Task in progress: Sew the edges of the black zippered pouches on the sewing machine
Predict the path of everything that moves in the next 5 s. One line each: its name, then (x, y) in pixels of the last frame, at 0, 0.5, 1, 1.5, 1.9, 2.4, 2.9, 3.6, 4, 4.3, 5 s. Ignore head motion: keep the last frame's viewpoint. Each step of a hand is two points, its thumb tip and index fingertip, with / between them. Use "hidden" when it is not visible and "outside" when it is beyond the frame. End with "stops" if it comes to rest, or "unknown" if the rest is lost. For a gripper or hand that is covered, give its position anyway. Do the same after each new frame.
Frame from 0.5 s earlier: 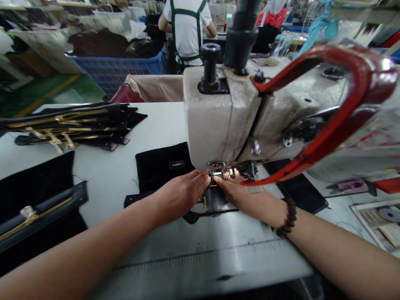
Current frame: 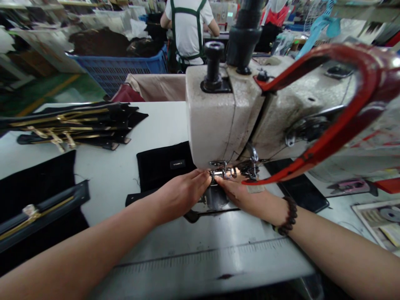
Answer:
black pouch with gold zipper: (171, 170) (172, 170) (173, 169) (125, 155) (62, 109) (52, 112) stops
black pouch with gold zipper: (38, 217) (38, 217) (38, 217) (38, 217) (38, 217) outside hidden hidden hidden hidden outside
left hand: (203, 187)/(215, 181) (203, 188)/(212, 181) (202, 188)/(211, 180) (87, 154)/(135, 148) (34, 111)/(60, 97) (4, 259)/(18, 229) unknown
right hand: (221, 183)/(215, 185) (220, 183)/(215, 186) (221, 183)/(216, 186) (230, 189)/(219, 185) (231, 188)/(218, 184) (243, 197)/(228, 192) unknown

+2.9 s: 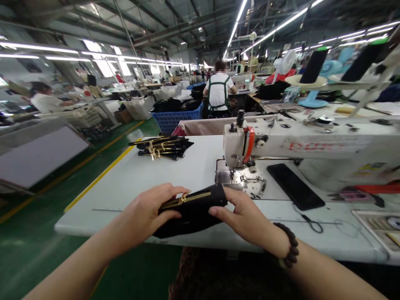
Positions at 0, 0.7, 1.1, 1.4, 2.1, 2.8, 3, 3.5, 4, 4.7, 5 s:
black pouch with gold zipper: (189, 212) (221, 230) (221, 228) (224, 226) (221, 221) (221, 222) (222, 221) (215, 216) (207, 213) (201, 202) (204, 194)
left hand: (177, 209)/(187, 194) (230, 209)/(231, 207) (225, 202)/(221, 198) (225, 205)/(225, 204) (223, 195)/(222, 201) (224, 194)/(223, 203) (224, 194)/(223, 205) (222, 190)/(221, 193) (218, 179)/(209, 187) (220, 180)/(219, 183) (218, 174)/(217, 176)
right hand: (210, 209)/(206, 203) (233, 209)/(236, 219) (231, 207)/(236, 217) (233, 203)/(235, 213) (231, 200)/(237, 206) (229, 198)/(228, 202) (231, 197)/(229, 202) (229, 196)/(228, 197) (228, 199)/(232, 199) (231, 206)/(228, 205) (230, 193)/(226, 195)

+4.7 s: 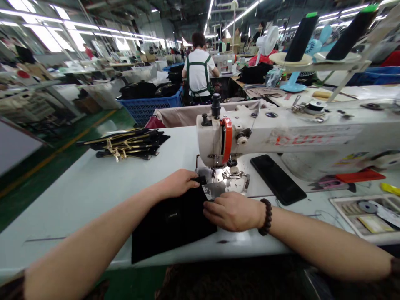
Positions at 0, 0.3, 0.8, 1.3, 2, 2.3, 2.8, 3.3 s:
black pouch with gold zipper: (174, 218) (179, 204) (192, 195) stops
left hand: (198, 184)/(198, 187) (198, 174)/(197, 176) (209, 166)/(211, 168) (209, 165)/(213, 167) (210, 165)/(214, 166) (210, 166)/(214, 166) (210, 164)/(214, 165) (211, 164)/(215, 162)
right hand: (211, 217)/(207, 215) (211, 197)/(207, 199) (221, 195)/(218, 197) stops

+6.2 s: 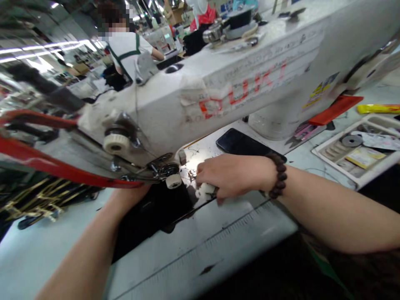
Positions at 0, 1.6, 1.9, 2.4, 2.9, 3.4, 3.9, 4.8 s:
black pouch with gold zipper: (150, 215) (138, 199) (138, 198) (130, 206) (134, 209) (131, 211) (135, 210) (131, 202)
left hand: (157, 170)/(158, 167) (168, 209)/(177, 200) (168, 210)/(177, 200) (167, 212)/(178, 205) (171, 211)/(178, 208) (167, 210)/(176, 207) (172, 217)/(181, 210) (166, 206)/(181, 199)
right hand: (210, 197)/(202, 190) (241, 9)/outside (227, 29)/(222, 18) (174, 208)/(173, 206) (192, 189)/(196, 191) (183, 214)/(191, 209) (193, 215)/(199, 213) (187, 217)/(190, 207)

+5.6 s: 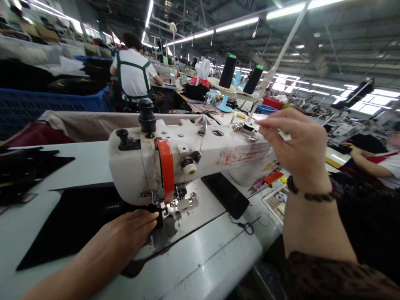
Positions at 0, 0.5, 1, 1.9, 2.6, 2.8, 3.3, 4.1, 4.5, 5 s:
black pouch with gold zipper: (88, 217) (87, 217) (87, 217) (95, 219) (82, 213) (84, 213) (97, 210) (98, 206) (97, 209) (92, 286)
right hand: (262, 128)/(253, 124) (249, 120)/(243, 122) (249, 119)/(245, 120) (165, 244)/(165, 229) (161, 237)/(163, 223) (162, 235)/(164, 223) (165, 236)/(162, 220) stops

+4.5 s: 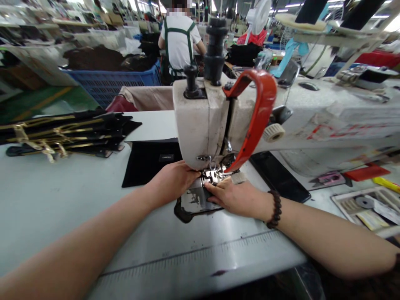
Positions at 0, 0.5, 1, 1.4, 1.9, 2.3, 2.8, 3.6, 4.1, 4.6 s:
black pouch with gold zipper: (159, 163) (160, 216) (164, 227) (181, 216) (181, 215) (183, 219) (183, 220) (183, 232) (180, 242) (185, 272)
left hand: (197, 177)/(201, 178) (186, 201)/(194, 188) (186, 208)/(195, 198) (184, 225)/(194, 208) (186, 224)/(194, 208) (187, 224)/(195, 208) (186, 227)/(199, 211) (185, 284)/(210, 256) (169, 272)/(179, 238) (178, 282)/(192, 229)
right hand: (209, 200)/(206, 184) (210, 199)/(207, 187) (222, 208)/(218, 205) (392, 59)/(361, 61) (373, 63)/(342, 72) (369, 63)/(341, 70) (366, 66)/(344, 74) (232, 287)/(228, 272) (228, 286)/(222, 258) (220, 268)/(212, 237)

